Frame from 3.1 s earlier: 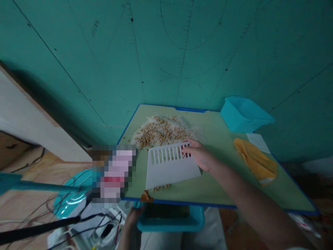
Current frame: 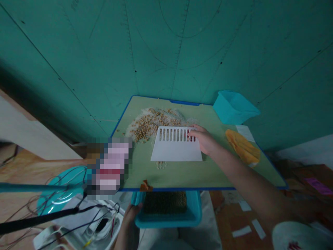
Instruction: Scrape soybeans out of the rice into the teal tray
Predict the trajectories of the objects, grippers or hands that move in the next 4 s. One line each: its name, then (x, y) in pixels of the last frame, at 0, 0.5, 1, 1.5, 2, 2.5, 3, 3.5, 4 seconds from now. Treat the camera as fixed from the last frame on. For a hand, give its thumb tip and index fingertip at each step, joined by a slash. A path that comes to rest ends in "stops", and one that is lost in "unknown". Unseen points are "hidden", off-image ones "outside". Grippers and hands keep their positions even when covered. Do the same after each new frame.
white slotted plastic scraper: (177, 144) (177, 153) (180, 159) (183, 164) (190, 151) (190, 145) (187, 151) (187, 159) (186, 172)
left hand: (141, 200)/(138, 186) (142, 197)/(140, 192) (144, 198)/(143, 191) (144, 198)/(141, 193) (142, 200)/(146, 189) (140, 202)/(144, 194) (140, 203)/(144, 199) (141, 201)/(144, 194) (143, 202)/(146, 195)
right hand: (187, 135)/(188, 130) (187, 142)/(188, 137) (191, 147)/(192, 142) (195, 152)/(196, 146) (205, 144)/(208, 140) (202, 138)/(204, 133) (199, 142)/(200, 137) (199, 149)/(200, 143) (200, 160)/(201, 155)

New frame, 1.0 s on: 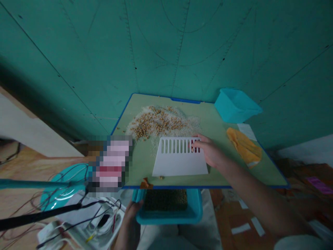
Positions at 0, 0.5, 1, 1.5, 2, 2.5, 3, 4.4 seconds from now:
white slotted plastic scraper: (181, 157) (184, 162) (191, 149) (191, 143) (188, 149) (188, 157) (187, 170) (202, 136)
left hand: (144, 195)/(143, 189) (144, 195)/(141, 190) (142, 197)/(146, 187) (140, 199)/(144, 191) (140, 200)/(144, 197) (141, 199)/(144, 191) (143, 199)/(146, 192) (143, 194)/(143, 187)
right hand: (191, 145)/(193, 140) (196, 150)/(197, 144) (206, 142)/(209, 138) (203, 136)/(205, 131) (200, 141)/(201, 135) (200, 147)/(201, 141) (201, 158)/(202, 153) (212, 133)/(215, 131)

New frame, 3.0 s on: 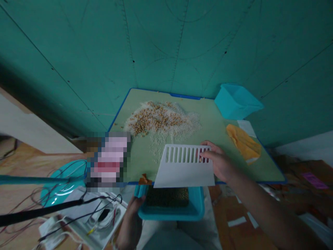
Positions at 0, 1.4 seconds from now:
white slotted plastic scraper: (186, 166) (202, 132)
right hand: (200, 154)/(201, 149) (212, 129)/(215, 127)

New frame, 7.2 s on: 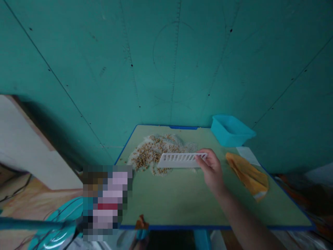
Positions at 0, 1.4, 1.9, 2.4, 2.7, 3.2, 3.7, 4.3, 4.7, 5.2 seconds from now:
white slotted plastic scraper: (182, 160) (166, 155) (165, 167) (166, 171) (166, 176) (168, 185) (173, 189) (180, 196) (180, 204) (180, 200)
shallow teal tray with beans: (174, 240) outside outside outside outside outside outside outside outside outside
left hand: (138, 219)/(141, 217) outside outside unknown
right hand: (196, 156)/(198, 154) (175, 146)/(178, 143) (174, 153)/(177, 149) (176, 158)/(179, 154) (175, 162)/(179, 158) (178, 168)/(181, 164) (183, 172)/(186, 167) (193, 183)/(193, 177) (195, 193)/(195, 184) (197, 189)/(196, 180)

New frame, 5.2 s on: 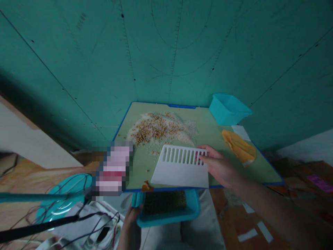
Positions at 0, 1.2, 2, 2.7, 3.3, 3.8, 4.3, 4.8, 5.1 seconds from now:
white slotted plastic scraper: (181, 167) (154, 163) (178, 138) (173, 143) (173, 139) (174, 142) (174, 147) (176, 153) (178, 158)
shallow teal tray with beans: (167, 207) (157, 210) (155, 213) (161, 213) (162, 213) (162, 213) (166, 214) (169, 212) (177, 211)
left hand: (140, 201)/(142, 190) (130, 206)/(132, 200) (125, 215)/(126, 209) (134, 210)/(134, 202) (134, 210)/(135, 204) (136, 207)/(137, 198) (137, 209)/(139, 208) (143, 206)/(147, 195) (151, 200)/(150, 193)
right hand: (197, 157)/(196, 150) (174, 157)/(169, 153) (192, 135)/(192, 130) (187, 135)/(185, 130) (187, 134)/(186, 128) (188, 135)/(188, 129) (189, 139)/(187, 133) (190, 144)/(190, 138) (192, 148)/(191, 142)

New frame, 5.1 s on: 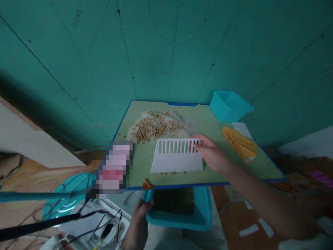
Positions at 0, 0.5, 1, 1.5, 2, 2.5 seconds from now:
white slotted plastic scraper: (177, 156) (183, 166) (183, 169) (183, 169) (187, 169) (203, 158)
shallow teal tray with beans: (177, 208) (179, 205) (179, 206) (177, 205) (173, 204) (169, 212)
left hand: (152, 197)/(151, 190) (154, 197)/(153, 190) (153, 196)/(150, 188) (152, 197)/(149, 190) (148, 200)/(150, 191) (150, 211)/(147, 200)
right hand: (191, 145)/(191, 139) (197, 155)/(196, 148) (200, 161)/(196, 157) (200, 163)/(195, 160) (205, 163)/(200, 160) (220, 161)/(217, 157)

